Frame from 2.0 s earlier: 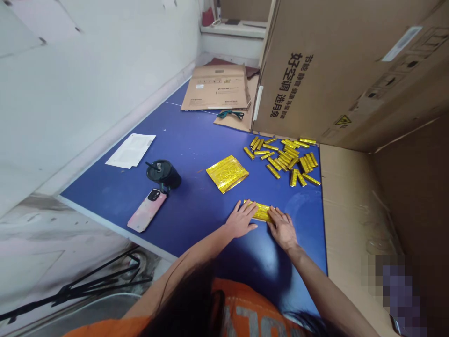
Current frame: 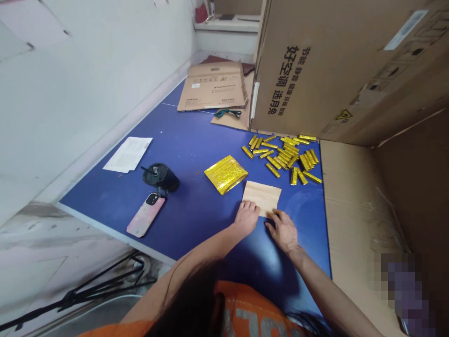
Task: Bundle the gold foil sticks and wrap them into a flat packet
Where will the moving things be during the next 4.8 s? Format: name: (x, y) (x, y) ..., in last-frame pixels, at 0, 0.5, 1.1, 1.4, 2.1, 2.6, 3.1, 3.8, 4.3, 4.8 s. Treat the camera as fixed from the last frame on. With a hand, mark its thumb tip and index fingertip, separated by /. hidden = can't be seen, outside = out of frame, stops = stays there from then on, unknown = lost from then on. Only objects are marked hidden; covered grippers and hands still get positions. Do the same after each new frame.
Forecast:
left hand: (256, 215)/(259, 212) (259, 219)/(257, 213) (245, 205)/(247, 205) (246, 205)/(246, 205) (246, 203)/(244, 203) (244, 203)/(243, 203) (244, 202)/(243, 201) (260, 228)/(258, 209) (262, 236)/(259, 212) (256, 228)/(258, 213)
right hand: (269, 223)/(268, 215) (274, 216)/(270, 212) (275, 212)/(273, 216) (275, 211)/(274, 217) (274, 211)/(276, 217) (273, 210)/(275, 217) (273, 211)/(274, 216) (273, 210)/(274, 216) (273, 210)/(274, 216) (249, 228)/(256, 213)

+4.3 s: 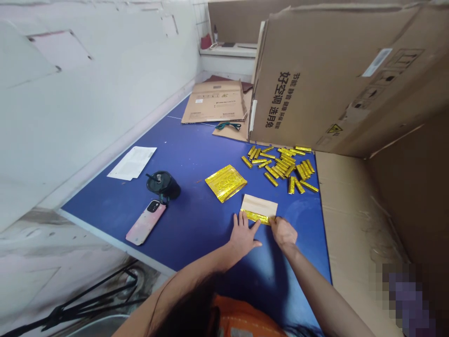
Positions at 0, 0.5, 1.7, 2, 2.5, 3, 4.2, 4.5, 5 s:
gold foil sheet with tan paper backing: (258, 210) (259, 211) (269, 215) (268, 216) (266, 215) (266, 218) (270, 227) (270, 229) (264, 226)
left hand: (261, 244)/(259, 220) (255, 236)/(257, 221) (269, 227)/(258, 208) (265, 224)/(259, 206) (263, 226)/(262, 208) (267, 247)/(264, 224) (260, 247)/(263, 232) (261, 251)/(260, 231) (262, 237)/(260, 218)
right hand: (272, 218)/(273, 224) (248, 235)/(255, 221) (253, 248)/(263, 233) (249, 252)/(259, 234) (257, 217)/(258, 207) (254, 218)/(254, 208) (249, 235)/(252, 222) (260, 228)/(262, 215) (261, 232)/(267, 218)

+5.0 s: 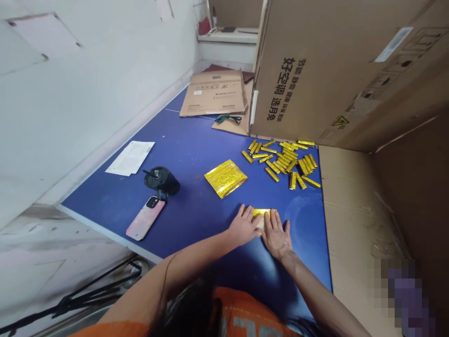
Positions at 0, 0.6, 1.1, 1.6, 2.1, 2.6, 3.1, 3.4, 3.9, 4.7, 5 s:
left hand: (261, 233)/(260, 214) (252, 243)/(257, 218) (254, 224)/(257, 219) (254, 223)/(257, 220) (250, 222)/(255, 220) (248, 224)/(257, 216) (260, 236)/(260, 218) (260, 239)/(261, 220) stops
right hand: (260, 228)/(266, 214) (278, 237)/(268, 219) (273, 226)/(268, 227) (273, 226)/(268, 226) (272, 221)/(270, 220) (271, 222)/(269, 220) (271, 222)/(269, 219) (271, 222)/(269, 219) (273, 222)/(272, 210) (272, 223)/(269, 213) (272, 222)/(270, 213)

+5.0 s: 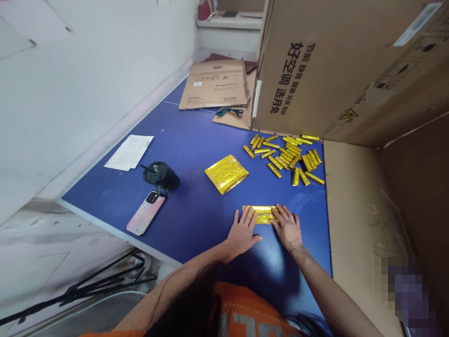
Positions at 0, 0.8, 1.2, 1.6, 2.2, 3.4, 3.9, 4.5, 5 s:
right hand: (274, 219)/(272, 210) (273, 218)/(271, 210) (273, 219)/(271, 210) (273, 218)/(271, 210) (274, 218)/(271, 211) (276, 219)/(272, 210) (286, 216)/(290, 206) (259, 232)/(264, 214) (265, 221)/(263, 208)

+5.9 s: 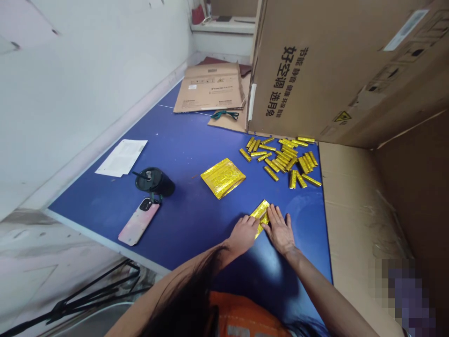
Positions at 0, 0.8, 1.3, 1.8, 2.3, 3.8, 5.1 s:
left hand: (256, 229)/(259, 222) (255, 233)/(261, 224) (258, 241)/(259, 224) (261, 251)/(265, 230) (263, 252)/(265, 228) (262, 254)/(264, 229) (257, 263)/(259, 237)
right hand: (265, 222)/(267, 207) (265, 222)/(268, 207) (271, 213)/(280, 202) (273, 208)/(284, 200) unknown

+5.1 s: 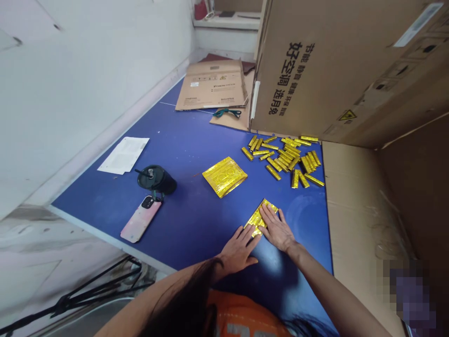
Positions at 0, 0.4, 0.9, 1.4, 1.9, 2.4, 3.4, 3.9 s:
left hand: (258, 263)/(260, 237) (258, 260)/(258, 234) (258, 262)/(262, 240) (259, 257)/(260, 236) (257, 260)/(259, 234) (257, 261)/(259, 235) (262, 264)/(262, 235) (264, 246)/(265, 224)
right hand: (261, 225)/(259, 210) (261, 226)/(259, 209) (260, 230)/(260, 210) (260, 232)/(260, 209) (261, 225)/(261, 208) (267, 210)/(268, 197) (249, 208)/(251, 193) (252, 199)/(254, 185)

